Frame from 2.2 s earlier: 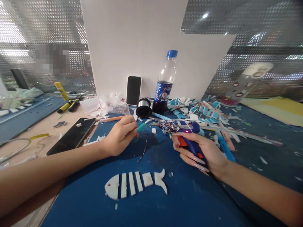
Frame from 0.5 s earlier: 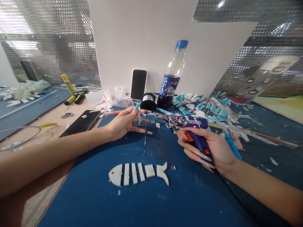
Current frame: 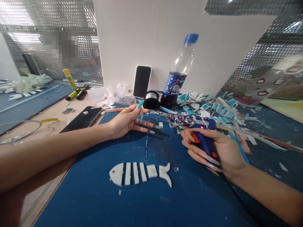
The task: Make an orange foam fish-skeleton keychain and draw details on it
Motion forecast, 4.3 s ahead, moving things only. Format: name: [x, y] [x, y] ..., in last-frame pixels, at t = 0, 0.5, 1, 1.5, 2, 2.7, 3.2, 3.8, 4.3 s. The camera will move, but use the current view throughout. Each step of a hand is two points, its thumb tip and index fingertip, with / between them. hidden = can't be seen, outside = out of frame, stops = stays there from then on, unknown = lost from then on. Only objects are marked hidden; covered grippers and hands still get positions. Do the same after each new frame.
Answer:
blue hot glue gun: [201, 127] [202, 126] [200, 130] [291, 172] outside outside stops
thin multicolored cord: [147, 141] [147, 141] [147, 144] [148, 144] [147, 142] [151, 137] [161, 157] [158, 162] [161, 172]
left hand: [142, 106]/[146, 111] [143, 106]/[146, 111] [147, 113]/[150, 115] [151, 118]/[153, 115] [152, 120]/[144, 127] [162, 107]/[149, 128] [142, 145]/[135, 163] [145, 152]/[137, 173] [146, 160]/[136, 182]
right hand: [195, 129]/[194, 141] [195, 129]/[193, 143] [199, 141]/[201, 144] [268, 170]/outside [279, 191]/outside [151, 149]/[148, 161] [180, 175]/[204, 193] [180, 185]/[199, 193] [180, 196]/[202, 200]

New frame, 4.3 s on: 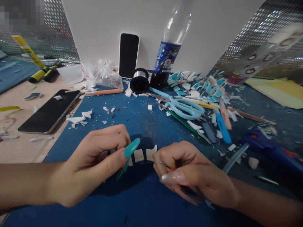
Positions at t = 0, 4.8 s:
thin multicolored cord: [147, 157] [129, 122]
left hand: [130, 147]/[118, 171] [116, 123]/[117, 133]

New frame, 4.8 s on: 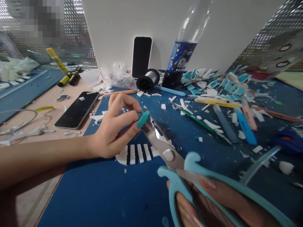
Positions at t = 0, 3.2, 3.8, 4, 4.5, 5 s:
thin multicolored cord: [149, 120] hidden [157, 115] [157, 115] hidden hidden
light blue scissors: hidden [212, 146] [206, 126] [205, 120] [202, 111] [204, 111]
left hand: [137, 121]/[137, 131] [161, 136]/[173, 130] [159, 121]/[163, 129] [157, 120]/[161, 128] [157, 117]/[151, 119] [152, 113]/[150, 114]

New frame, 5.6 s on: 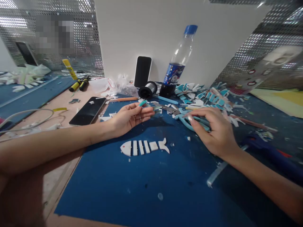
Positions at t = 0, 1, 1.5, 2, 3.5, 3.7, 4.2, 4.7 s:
foam fish skeleton: [144, 147] [145, 146] [155, 139] [154, 142] stops
thin multicolored cord: [155, 108] [169, 123] [162, 130] hidden [171, 130] [170, 129] [168, 126] [164, 124]
left hand: [143, 106]/[144, 108] [138, 153]/[131, 140] [155, 142]/[149, 134] [160, 152]/[157, 139] [157, 153]/[156, 137] [157, 154]/[156, 136] [158, 153]/[155, 133] [157, 153]/[157, 126]
right hand: [190, 120]/[187, 117] [170, 112]/[172, 122] [169, 118]/[170, 130] [159, 127]/[164, 139] [162, 134]/[164, 143] [160, 135]/[165, 146] [159, 133]/[163, 142] [160, 129]/[163, 141]

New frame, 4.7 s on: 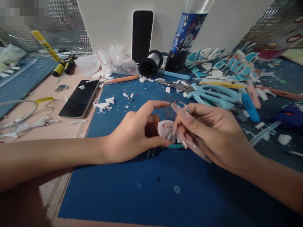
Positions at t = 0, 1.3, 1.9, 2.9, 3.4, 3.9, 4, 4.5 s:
foam fish skeleton: [168, 131] [167, 136] [169, 139] [168, 128] [173, 123] [168, 124] stops
thin multicolored cord: [182, 105] [191, 117] [184, 120] [184, 112] [173, 111] [169, 109] [169, 109] [170, 112]
left hand: [172, 143]/[170, 108] [171, 140]/[174, 130] [173, 149]/[172, 136] [166, 113]/[165, 101] [156, 100]/[157, 97] [152, 98]/[152, 97] stops
right hand: [177, 113]/[182, 129] [167, 131]/[181, 138] [166, 134]/[183, 142] [173, 121]/[170, 118] [198, 93]/[187, 99] [197, 95]/[189, 95] [195, 96]/[190, 93] [191, 102]/[195, 97]

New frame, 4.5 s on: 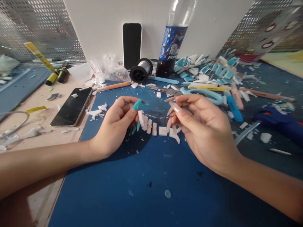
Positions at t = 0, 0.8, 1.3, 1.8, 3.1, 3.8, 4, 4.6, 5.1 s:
foam fish skeleton: [156, 128] [153, 126] [156, 127] [154, 126] [153, 133] [156, 134] [154, 134] [155, 141] [165, 128]
thin multicolored cord: [157, 117] [149, 120] [149, 123] [143, 120] [141, 124] [144, 126] [142, 126] [143, 130] [148, 116]
left hand: [140, 105]/[140, 104] [148, 114]/[146, 108] [147, 111]/[145, 108] [142, 105]/[140, 107] [136, 102]/[141, 107] [141, 105]/[144, 111] [141, 105]/[144, 112] [147, 108]/[142, 116] [142, 102]/[138, 108]
right hand: [174, 107]/[177, 103] [153, 139]/[154, 115] [151, 135]/[149, 117] [149, 134]/[146, 119] [162, 128]/[147, 124] [158, 133]/[151, 129] [161, 131]/[147, 125] [157, 132]/[154, 134] [167, 114]/[168, 116]

